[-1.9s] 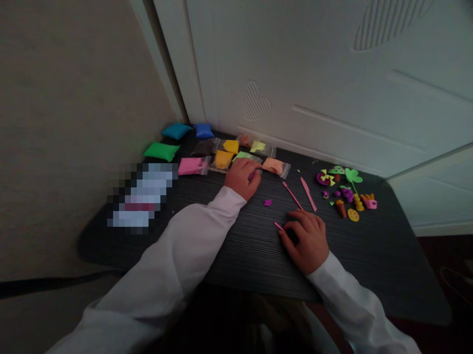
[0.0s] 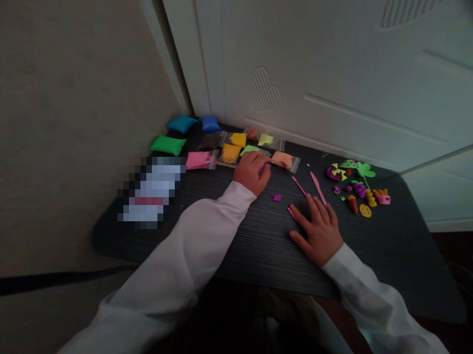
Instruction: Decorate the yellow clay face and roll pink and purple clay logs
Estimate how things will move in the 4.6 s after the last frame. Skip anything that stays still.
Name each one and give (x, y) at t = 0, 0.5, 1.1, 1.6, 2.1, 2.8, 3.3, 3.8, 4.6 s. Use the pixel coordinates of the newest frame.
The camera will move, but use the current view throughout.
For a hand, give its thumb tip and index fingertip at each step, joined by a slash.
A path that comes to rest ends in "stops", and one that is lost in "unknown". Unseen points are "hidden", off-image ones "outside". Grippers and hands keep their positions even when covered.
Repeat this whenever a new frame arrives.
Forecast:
left hand: (267, 165)/(272, 161) (267, 166)/(272, 162) (267, 166)/(272, 163) (267, 166)/(273, 163) (267, 166)/(272, 163) (267, 166)/(272, 163) (267, 166)/(272, 164) (267, 167)/(273, 164) (283, 176)/(287, 171)

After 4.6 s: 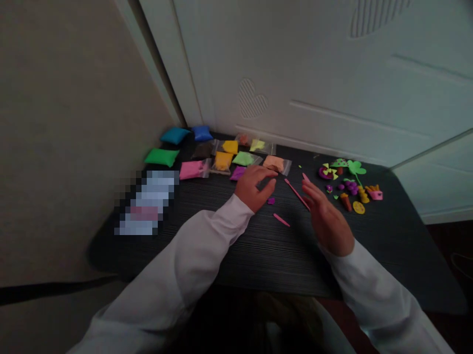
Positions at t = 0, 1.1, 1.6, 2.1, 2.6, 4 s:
pink clay log: (282, 219) hidden hidden (292, 215) (297, 204) (303, 201)
left hand: (273, 180)/(277, 175) (271, 179)/(274, 177) (270, 179)/(273, 177) (273, 180)/(275, 179) (294, 195)/(292, 200) (295, 202)/(295, 199)

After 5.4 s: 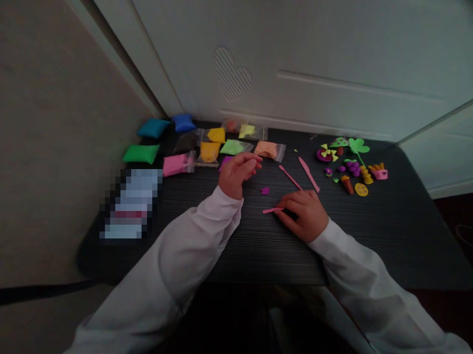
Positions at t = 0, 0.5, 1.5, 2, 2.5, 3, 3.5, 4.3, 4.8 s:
pink clay log: (273, 210) (275, 212) (273, 211) (275, 211) (275, 216) (274, 220) stops
left hand: (255, 161)/(260, 160) (260, 164)/(262, 164) (260, 167)/(262, 167) (259, 167)/(262, 167) (260, 168)/(263, 168) (260, 168)/(263, 168) (259, 209)/(266, 203) (265, 242)/(267, 223) (264, 244)/(267, 222)
right hand: (278, 214)/(277, 209) (298, 195)/(296, 191) (267, 239)/(266, 212) (269, 237)/(268, 212) (271, 237)/(265, 221) (273, 240)/(266, 220) (277, 244)/(273, 221) stops

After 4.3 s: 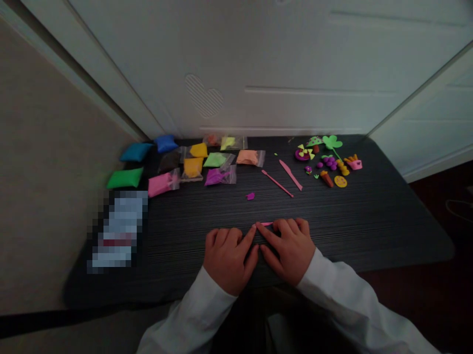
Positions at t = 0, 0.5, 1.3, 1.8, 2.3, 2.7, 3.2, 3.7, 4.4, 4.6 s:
left hand: (256, 246)/(256, 227) (256, 248)/(256, 227) (263, 251)/(260, 225) (266, 249)/(264, 224) (269, 249)/(268, 225) (270, 249)/(268, 225) (274, 250)/(271, 225) (276, 250)/(272, 225) (280, 252)/(276, 225) (281, 252)/(278, 225)
right hand: (265, 248)/(259, 224) (266, 246)/(260, 224) (271, 243)/(266, 224) (275, 241)/(270, 224) (277, 241)/(273, 225) (279, 240)/(275, 225) (283, 236)/(280, 219) (286, 233)/(283, 218) stops

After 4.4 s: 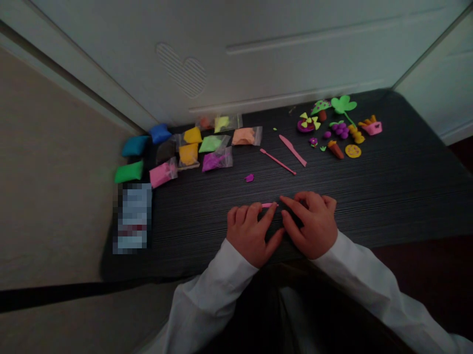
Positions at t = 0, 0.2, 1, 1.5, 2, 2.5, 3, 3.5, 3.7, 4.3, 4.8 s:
left hand: (281, 231)/(276, 204) (282, 231)/(278, 205) (271, 227)/(265, 203) (264, 225)/(263, 208) (262, 226)/(260, 207) (261, 227)/(258, 204) (260, 228)/(257, 204) (260, 228)/(257, 208) stops
right hand: (287, 213)/(282, 198) (287, 213)/(282, 198) (278, 220)/(271, 203) (273, 223)/(266, 203) (271, 226)/(265, 205) (271, 225)/(265, 206) (272, 224)/(267, 203) (276, 223)/(273, 206) (276, 221)/(273, 206) (275, 223)/(269, 206) (274, 224)/(267, 207)

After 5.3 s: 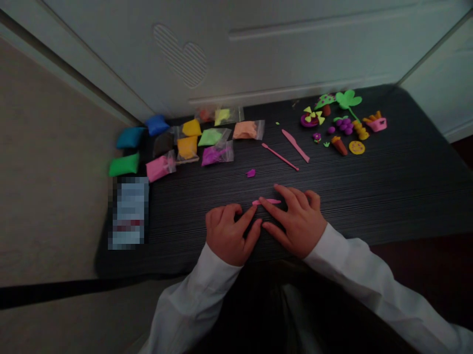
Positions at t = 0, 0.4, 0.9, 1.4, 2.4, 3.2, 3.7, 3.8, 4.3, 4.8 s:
right hand: (267, 225)/(263, 200) (266, 223)/(261, 201) (266, 224)/(263, 201) (267, 224)/(266, 200) (273, 214)/(264, 198) (273, 222)/(276, 205) unknown

